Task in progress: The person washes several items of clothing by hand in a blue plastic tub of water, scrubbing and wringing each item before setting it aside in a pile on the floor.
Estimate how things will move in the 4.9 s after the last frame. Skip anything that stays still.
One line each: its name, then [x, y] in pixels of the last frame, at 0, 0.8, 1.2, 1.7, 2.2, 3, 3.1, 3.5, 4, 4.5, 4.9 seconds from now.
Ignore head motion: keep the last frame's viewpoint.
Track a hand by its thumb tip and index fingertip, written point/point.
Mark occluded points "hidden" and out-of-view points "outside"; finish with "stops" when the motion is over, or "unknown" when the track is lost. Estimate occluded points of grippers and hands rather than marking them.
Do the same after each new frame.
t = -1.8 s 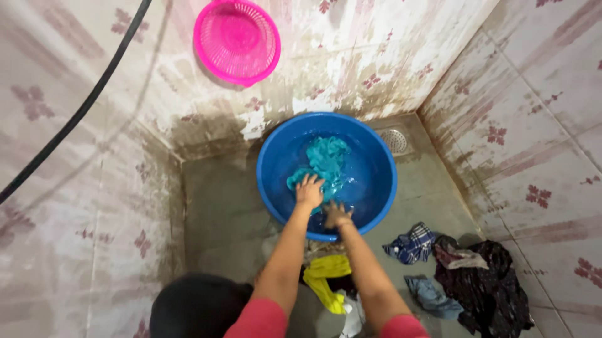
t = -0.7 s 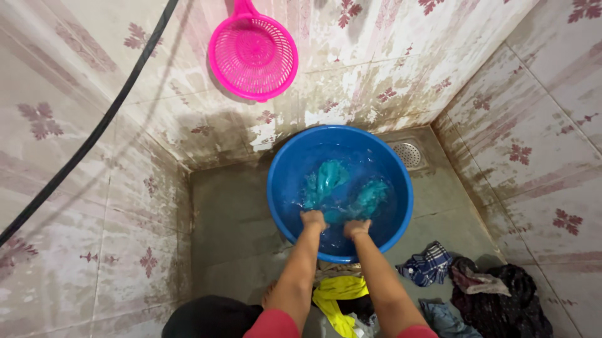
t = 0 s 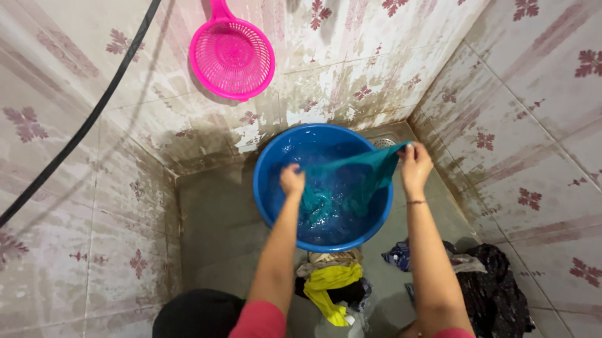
teal garment: [350, 180] [329, 191] [331, 189] [327, 194] [337, 194] [357, 181] [364, 179] [346, 187] [361, 198] [358, 205] [360, 211]
left hand: [303, 170]/[298, 164] [306, 217]/[301, 206] [303, 210]/[285, 183] [306, 191]/[293, 188] [319, 206]/[310, 184] [374, 197]/[358, 171] [371, 191]/[358, 176] [331, 173]/[322, 165] [336, 213]/[329, 198] [324, 173]/[346, 184] [359, 191]/[353, 206]
right hand: [408, 146]/[405, 145] [370, 194]/[373, 186] [325, 238]/[324, 219] [344, 179]/[350, 176] [344, 167]/[354, 165] [356, 164]/[363, 168] [386, 166]/[389, 168] [391, 191]/[390, 195] [395, 177]/[381, 176] [365, 193]/[356, 201] [372, 190]/[364, 190]

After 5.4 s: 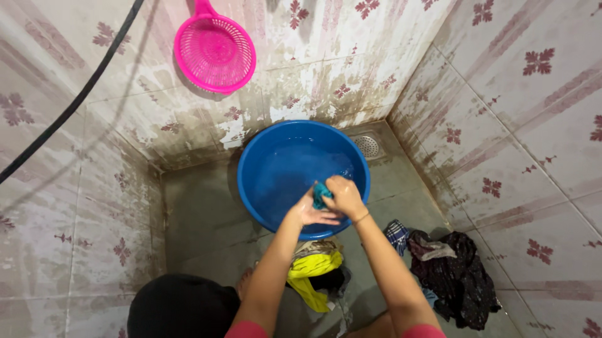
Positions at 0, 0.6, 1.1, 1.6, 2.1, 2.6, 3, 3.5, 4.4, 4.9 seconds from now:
teal garment: [321, 195] [349, 176] [340, 190] [339, 208] [337, 226] [336, 243] [325, 276] [329, 286] [327, 299] [327, 299]
left hand: [316, 181]/[325, 193] [348, 180]/[353, 162] [348, 217]/[358, 212] [340, 210]/[342, 206] [335, 224]/[331, 220] [355, 270]/[348, 273] [301, 254]/[299, 257] [343, 296]/[349, 273] [339, 304]/[344, 273] [348, 277]/[343, 266]
right hand: [326, 192]/[330, 185] [356, 167]/[350, 167] [326, 179]/[328, 184] [320, 185]/[324, 183] [318, 193]/[324, 191] [336, 245]/[331, 245] [345, 271]/[338, 265] [347, 280]/[343, 272] [383, 248]/[387, 247] [429, 224]/[437, 224]

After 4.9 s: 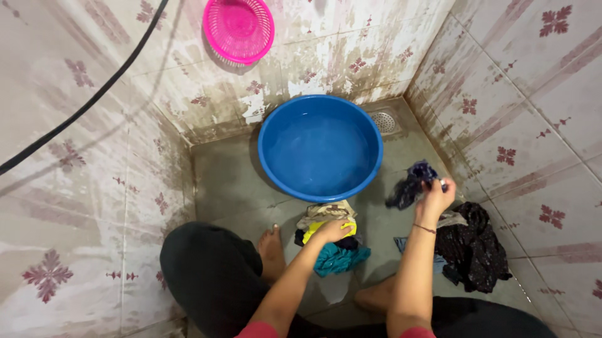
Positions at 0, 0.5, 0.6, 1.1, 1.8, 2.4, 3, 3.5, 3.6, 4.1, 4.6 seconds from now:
navy and white plaid garment: [412, 185] [334, 165] [331, 166] [324, 164] [328, 172] [325, 175] [324, 152] [320, 86] [323, 95] [319, 129] [321, 138]
left hand: [357, 228]/[353, 220] [360, 230]/[356, 230] [358, 227]/[353, 227] [344, 187]/[329, 170] [318, 180]/[315, 173] [295, 174]/[297, 171] [282, 117]/[288, 116] [265, 43]/[272, 35] [272, 67]/[277, 64] [311, 178]/[316, 158] [308, 167]/[312, 165]
right hand: [435, 178]/[442, 178] [353, 161]/[353, 157] [353, 166]/[352, 164] [348, 170]/[349, 168] [367, 166]/[369, 162] [370, 170]/[368, 168] [381, 144]/[382, 143] [411, 60]/[404, 53] [401, 81]/[393, 80] [332, 172]/[330, 154] [337, 168]/[337, 162]

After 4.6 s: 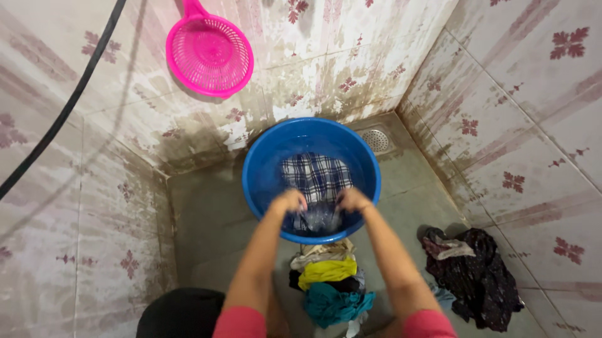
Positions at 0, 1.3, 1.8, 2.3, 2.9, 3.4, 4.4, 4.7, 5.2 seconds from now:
navy and white plaid garment: [317, 186] [318, 185] [342, 163] [344, 188] [309, 209] [311, 220] [301, 215] [319, 204] [306, 182]
left hand: [303, 208]/[308, 206] [310, 217]/[308, 206] [351, 194]/[339, 176] [309, 211]/[308, 198] [315, 216]/[310, 197] [311, 228]/[298, 207] [306, 224]/[297, 216] [304, 220]/[299, 213] [304, 219]/[302, 221]
right hand: [336, 210]/[335, 202] [324, 224]/[326, 221] [361, 150]/[353, 151] [384, 147]/[382, 146] [322, 213]/[323, 205] [330, 226]/[330, 216] [326, 226]/[328, 218] [319, 174]/[324, 170] [303, 201]/[309, 189]

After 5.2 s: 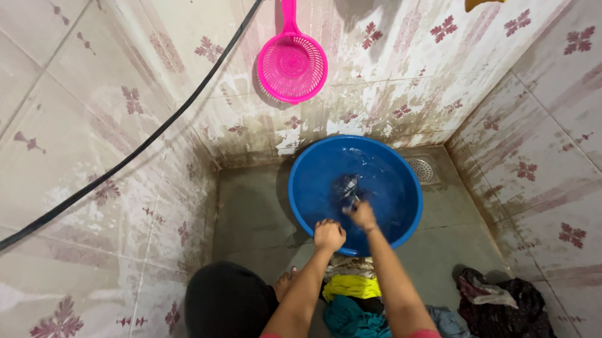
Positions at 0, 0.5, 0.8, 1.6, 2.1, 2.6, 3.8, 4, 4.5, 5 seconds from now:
navy and white plaid garment: [348, 193] [352, 203] [363, 204] [381, 219] [375, 222] [395, 207] [408, 223] [414, 224] [394, 207] [394, 219]
left hand: [341, 228]/[338, 229] [357, 230]/[346, 207] [379, 215]/[356, 189] [352, 218]/[353, 210] [348, 188]/[368, 199] [411, 209]/[402, 212] [396, 194]/[399, 189] [422, 225]/[426, 214] [402, 248]/[406, 245] [408, 252]/[413, 248]
right hand: [342, 210]/[349, 200] [355, 230]/[362, 216] [356, 211]/[367, 198] [410, 201]/[400, 196] [400, 211]/[386, 208] [385, 181]/[379, 184] [428, 220]/[424, 222] [422, 217]/[416, 210] [372, 188]/[362, 189] [385, 194]/[384, 201]

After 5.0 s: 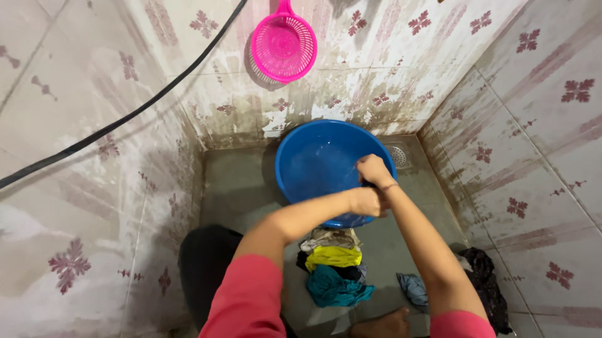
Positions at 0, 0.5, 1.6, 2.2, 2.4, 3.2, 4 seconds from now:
navy and white plaid garment: [367, 184] [351, 238] [340, 260] [322, 263] [335, 266] stops
left hand: [378, 213]/[382, 210] [344, 222]/[341, 217] [335, 248]/[324, 242] [358, 271]/[359, 254] [358, 276]/[359, 256] stops
right hand: [359, 163]/[359, 169] [367, 222]/[360, 223] [358, 248]/[358, 251] [365, 251]/[368, 253] [388, 241]/[392, 242] [444, 272]/[449, 270] [408, 277]/[422, 277]

